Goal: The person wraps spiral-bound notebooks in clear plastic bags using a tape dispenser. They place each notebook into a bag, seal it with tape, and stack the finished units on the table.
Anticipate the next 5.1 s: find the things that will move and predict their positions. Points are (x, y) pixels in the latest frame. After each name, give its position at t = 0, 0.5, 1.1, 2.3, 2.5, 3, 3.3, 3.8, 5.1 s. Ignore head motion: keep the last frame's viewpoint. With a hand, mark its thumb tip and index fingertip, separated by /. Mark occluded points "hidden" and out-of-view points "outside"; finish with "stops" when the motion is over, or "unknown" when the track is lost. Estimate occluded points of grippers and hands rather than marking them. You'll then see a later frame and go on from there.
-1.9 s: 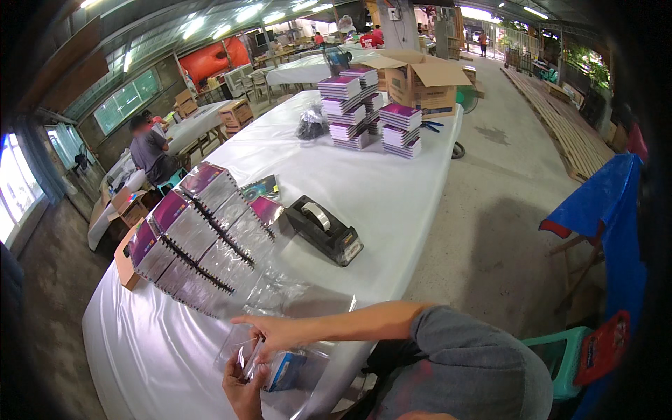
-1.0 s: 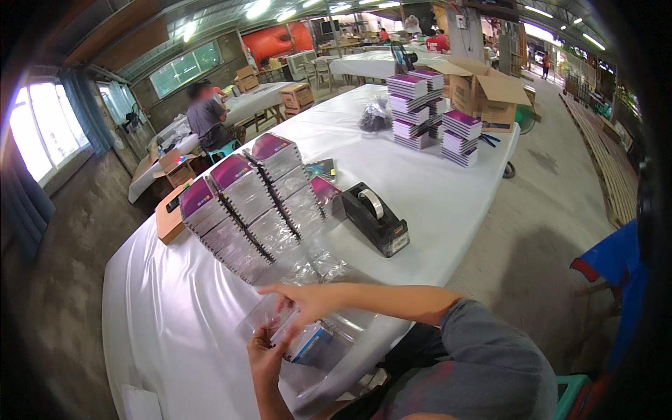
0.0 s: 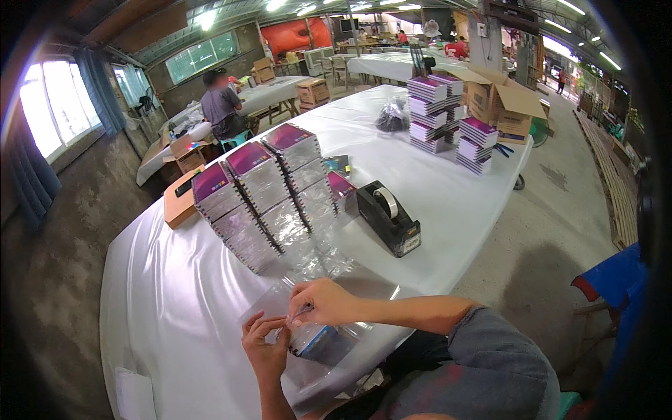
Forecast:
plastic-wrapped bundle of spiral notebooks: (309, 335) (310, 340) (311, 329) (313, 328) (307, 331) (302, 325) (304, 326) (314, 324) (337, 178)
strip of clear tape: hidden hidden hidden (430, 249) (396, 258) (309, 334) (317, 335) (335, 335) hidden
left hand: (287, 327)/(283, 321) (306, 347)/(288, 324) (308, 345)/(304, 331) (310, 351)/(307, 333) (310, 352)/(307, 337) (317, 345)/(293, 330) (317, 349)/(309, 326) (326, 341)/(305, 311) (326, 352)/(297, 335)
right hand: (297, 324)/(297, 317) (313, 332)/(308, 332) (408, 221)/(412, 221) (436, 251)/(433, 248) (402, 259)/(397, 258) (315, 332)/(316, 342) (318, 335)/(321, 346) (339, 339)/(352, 338) (338, 177)/(338, 181)

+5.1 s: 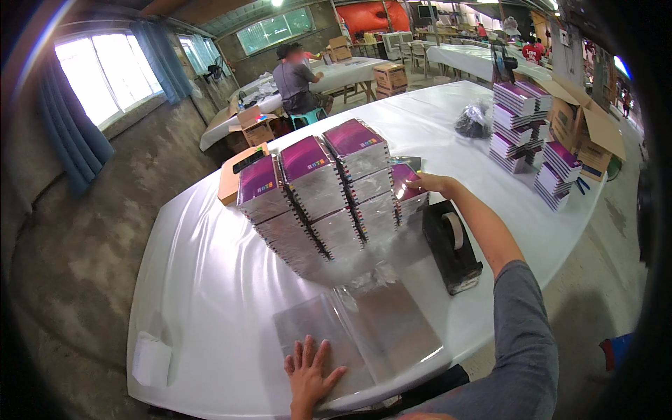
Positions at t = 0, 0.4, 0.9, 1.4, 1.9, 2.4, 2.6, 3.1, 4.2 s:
bundle of spiral notebooks with purple and blue covers: (562, 160) (562, 160) (562, 160) (562, 161) (569, 158) (355, 346) (348, 353) (348, 350) (346, 329)
right hand: (410, 183)/(409, 185) (450, 183)/(453, 153) (573, 191)/(567, 160) (568, 182)/(569, 160) (578, 177)/(582, 151) (375, 343)/(355, 308) (343, 365)/(308, 337) (356, 376)/(356, 323) (347, 327)/(348, 318)

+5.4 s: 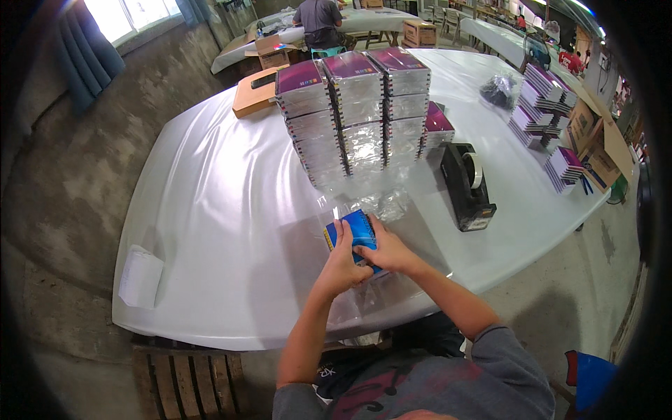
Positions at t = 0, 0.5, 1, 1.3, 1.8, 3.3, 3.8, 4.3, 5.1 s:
clear plastic wrapping sheet: (359, 257) (359, 257) (359, 257) (359, 257) (359, 257) (371, 261) (366, 258) (366, 245) (367, 253)
left hand: (370, 271)/(340, 223) (364, 278)/(339, 225) (383, 277)/(342, 214) (360, 267)/(354, 236) (362, 268)/(356, 241) (352, 263)/(352, 231) (347, 264)/(351, 221) (362, 267)/(363, 229) (375, 267)/(355, 229)
right hand: (355, 249)/(371, 214) (357, 247)/(372, 213) (355, 246)/(373, 217) (358, 245)/(373, 216) (412, 272)/(431, 251) (409, 242)/(409, 239) (366, 239)/(366, 220) (367, 186)/(367, 170) (372, 244)/(368, 237)

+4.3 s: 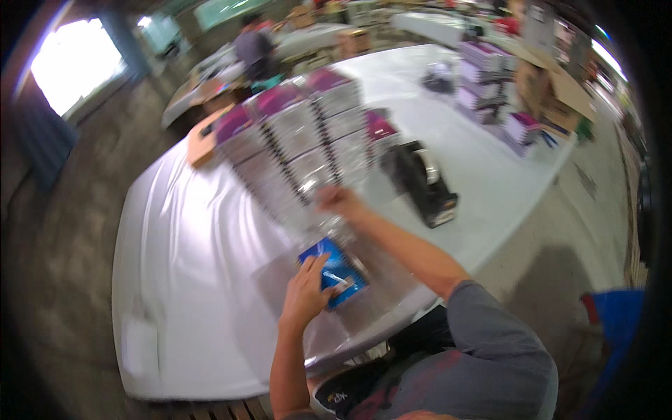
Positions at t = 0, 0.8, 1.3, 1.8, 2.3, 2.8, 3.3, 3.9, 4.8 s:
clear plastic wrapping sheet: (336, 268) (322, 284) (321, 290) (330, 281) (331, 281) (331, 281) (330, 285) (318, 278) (327, 288)
strip of clear tape: hidden hidden hidden hidden (439, 185) (464, 204) (308, 275) hidden hidden
left hand: (335, 291)/(325, 256) (347, 287)/(319, 257) (328, 277)/(297, 251) (328, 287)/(309, 258) (328, 286)/(308, 257) (328, 286)/(309, 257) (330, 285)/(310, 256) (346, 286)/(281, 271) (342, 308)/(325, 296)
right hand: (319, 213)/(315, 197) (338, 267)/(332, 262) (331, 276)/(287, 256) (390, 207)/(390, 177) (442, 185)/(440, 189) (459, 209)/(456, 207) (313, 278)/(292, 230) (338, 278)/(334, 237) (363, 302)/(350, 259)

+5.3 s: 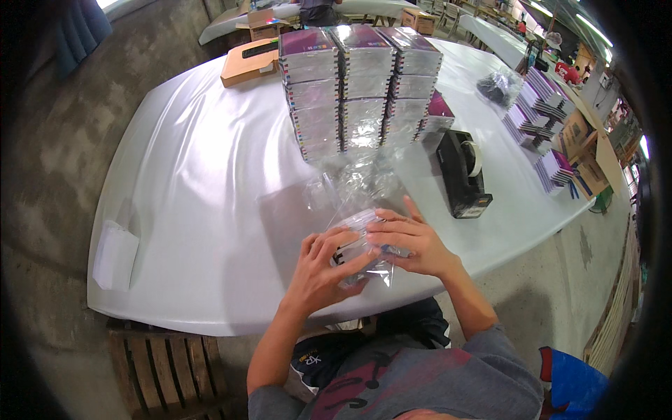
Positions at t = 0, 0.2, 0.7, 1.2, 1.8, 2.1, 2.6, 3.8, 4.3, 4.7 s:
left hand: (359, 280)/(374, 255) (346, 251)/(339, 215) (325, 185)/(327, 171) (360, 285)/(360, 237) (346, 280)/(362, 238) (343, 284)/(365, 240) (337, 292)/(371, 252) (377, 269)/(361, 232) (364, 241)/(358, 231) (352, 216)/(323, 185)
right hand: (386, 257)/(371, 237) (384, 256)/(368, 236) (380, 256)/(364, 238) (438, 229)/(445, 193) (492, 188)/(486, 188) (481, 210)/(480, 208) (389, 236)/(369, 162) (379, 260)/(364, 240) (375, 235)/(376, 228) (362, 228)/(362, 187)

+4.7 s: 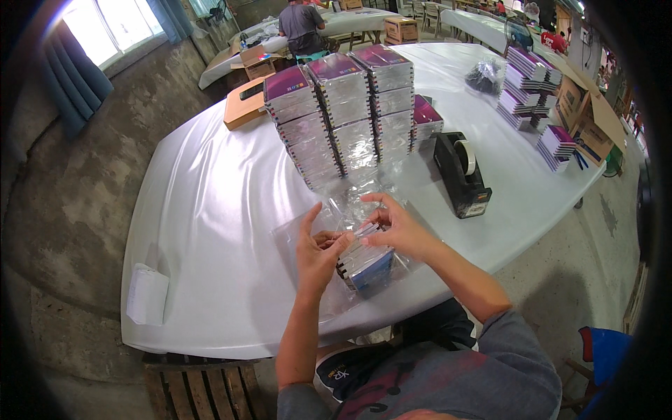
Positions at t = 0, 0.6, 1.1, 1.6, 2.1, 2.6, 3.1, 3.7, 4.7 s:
clear plastic wrapping sheet: (362, 250) (363, 255) (366, 255) (366, 252) (367, 253) (366, 252) (366, 250) (373, 251) (367, 266)
strip of clear tape: hidden hidden hidden (476, 178) (485, 206) (399, 262) (373, 257) hidden hidden
left hand: (353, 235)/(325, 210) (357, 250)/(347, 228) (369, 275)/(367, 259) (369, 272)/(368, 258) (368, 274)/(367, 258) (370, 271)/(361, 256) (369, 278)/(367, 250) (387, 277)/(366, 237) (377, 293)/(350, 270)
right hand: (364, 244)/(361, 206) (368, 243)/(364, 237) (443, 230)/(434, 214) (482, 175)/(477, 185) (492, 214)/(489, 210) (408, 256)/(400, 269) (374, 259)/(369, 275) (374, 272)/(382, 275) (388, 288)/(379, 263)

